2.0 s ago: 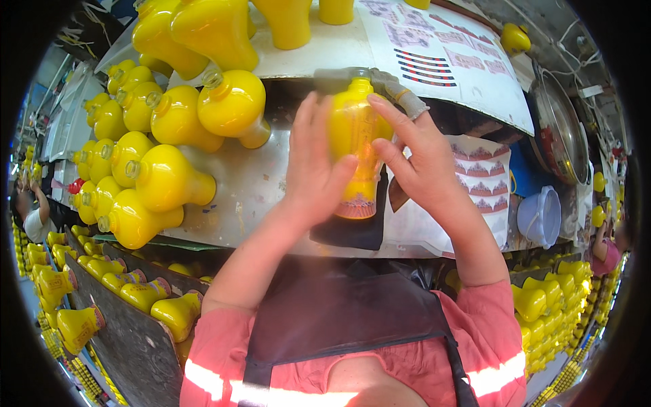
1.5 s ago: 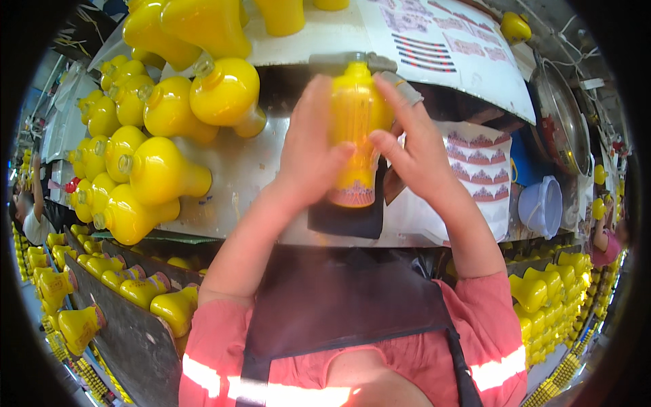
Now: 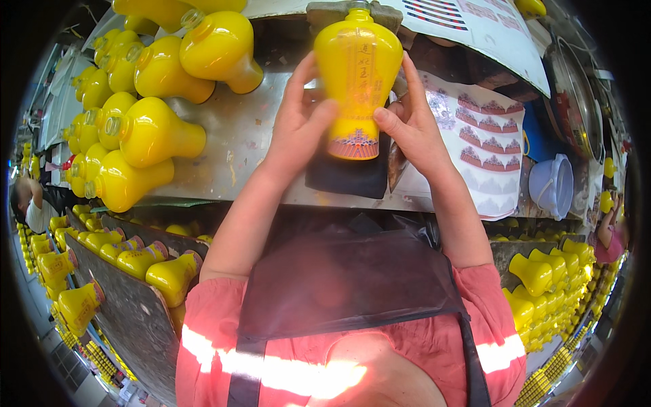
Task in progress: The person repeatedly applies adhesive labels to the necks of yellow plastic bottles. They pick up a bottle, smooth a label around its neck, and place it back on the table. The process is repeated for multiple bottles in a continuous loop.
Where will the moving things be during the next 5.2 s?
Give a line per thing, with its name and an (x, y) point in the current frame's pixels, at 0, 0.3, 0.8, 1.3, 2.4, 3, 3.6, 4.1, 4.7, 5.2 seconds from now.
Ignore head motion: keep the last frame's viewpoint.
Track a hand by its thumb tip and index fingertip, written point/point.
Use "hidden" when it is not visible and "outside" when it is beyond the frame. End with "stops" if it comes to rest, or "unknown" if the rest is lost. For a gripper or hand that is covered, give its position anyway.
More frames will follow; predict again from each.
flat dark brown scraper: (398, 155) (409, 135) (400, 125) hidden (410, 154) (407, 154) (402, 118) (396, 83) (390, 120) (391, 157)
left hand: (335, 106)/(314, 56) (347, 92)/(322, 35) (370, 88)/(360, 32) (371, 89)/(349, 28) (338, 103)/(311, 52) (356, 112)/(313, 55) (343, 102)/(307, 54) (346, 106)/(313, 59) (334, 100)/(308, 56) (345, 101)/(308, 52)
right hand: (373, 110)/(397, 59) (387, 68)/(394, 37) (374, 55)/(381, 32) (378, 73)/(369, 33) (380, 106)/(404, 50) (394, 84)/(400, 63) (393, 80)/(379, 61) (394, 86)/(408, 63) (386, 129)/(393, 111) (367, 109)/(389, 63)

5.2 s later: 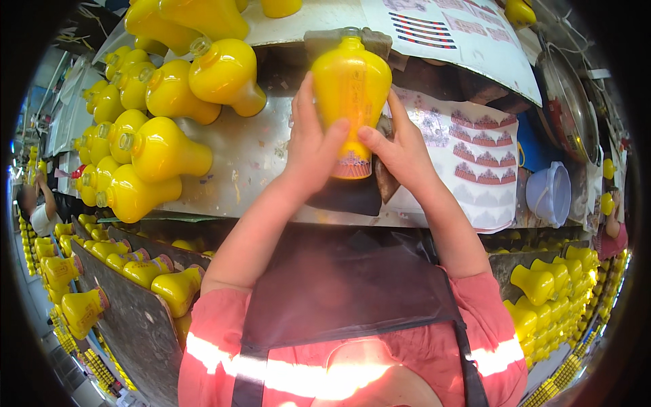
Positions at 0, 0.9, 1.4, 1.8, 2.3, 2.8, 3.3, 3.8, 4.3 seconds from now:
flat dark brown scraper: (386, 176) (390, 151) (392, 135) (377, 141) (379, 144) (378, 146) (378, 148) (384, 148) (404, 79)
left hand: (341, 124)/(307, 78) (340, 57)/(340, 51) (343, 54)/(343, 52) (342, 66)/(340, 52) (350, 69)/(342, 52) (337, 64)/(338, 54) (348, 57)/(342, 52) (353, 61)/(343, 54) (341, 68)/(339, 54)
right hand: (361, 131)/(382, 86) (357, 94)/(351, 54) (368, 71)/(368, 53) (366, 88)/(354, 58) (364, 89)/(360, 52) (366, 90)/(362, 52) (361, 94)/(364, 52) (367, 95)/(370, 60) (407, 57)/(404, 43)

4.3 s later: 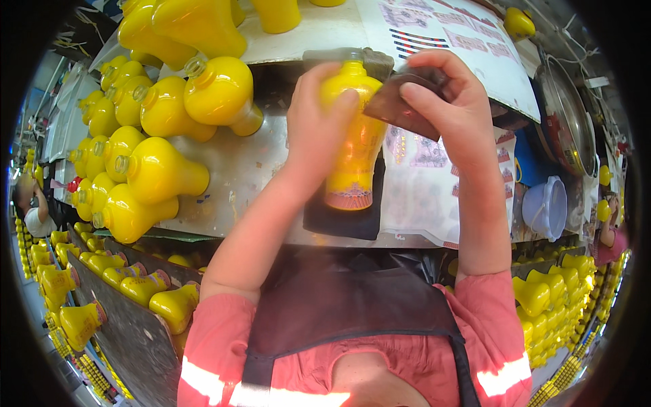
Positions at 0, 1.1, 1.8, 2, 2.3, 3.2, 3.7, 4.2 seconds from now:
flat dark brown scraper: (405, 104) hidden (350, 193) (389, 146) (403, 92) (360, 75) (380, 82) (381, 66)
left hand: (341, 90)/(339, 74) (335, 80)/(342, 68) (318, 79)/(332, 70) (323, 81)/(335, 72) (328, 84)/(334, 72) (371, 109)/(339, 68) (320, 82)/(336, 75) (328, 86)/(335, 73)
right hand: (409, 80)/(406, 65) (347, 208)/(330, 199) (376, 185)/(371, 180) (389, 161)/(395, 156) (396, 99)/(404, 74) (361, 66)/(353, 45) (382, 75)/(385, 55) (385, 60)/(384, 42)

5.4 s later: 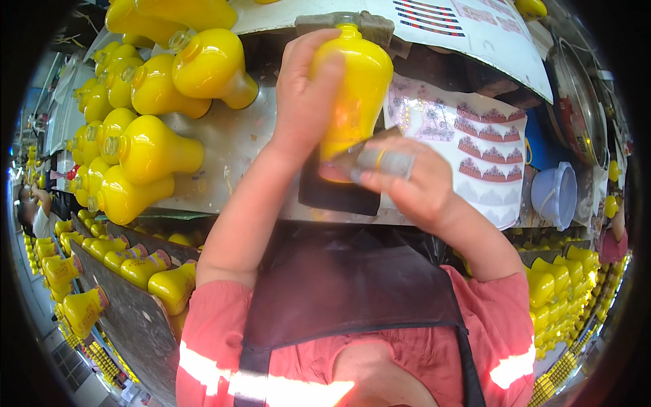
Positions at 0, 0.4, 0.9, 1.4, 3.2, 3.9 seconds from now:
flat dark brown scraper: (364, 153) (396, 101) (361, 39) (381, 47) (453, 99) (476, 110)
left hand: (337, 56)/(336, 36) (348, 92)/(319, 40) (367, 114)/(313, 42) (360, 131)/(310, 72) (337, 166)/(306, 106) (343, 127)/(319, 79)
right hand: (373, 170)/(366, 166) (400, 99)/(413, 76) (363, 23)/(361, 9) (383, 46)/(379, 25) (457, 79)/(445, 70) (457, 64)/(451, 64)

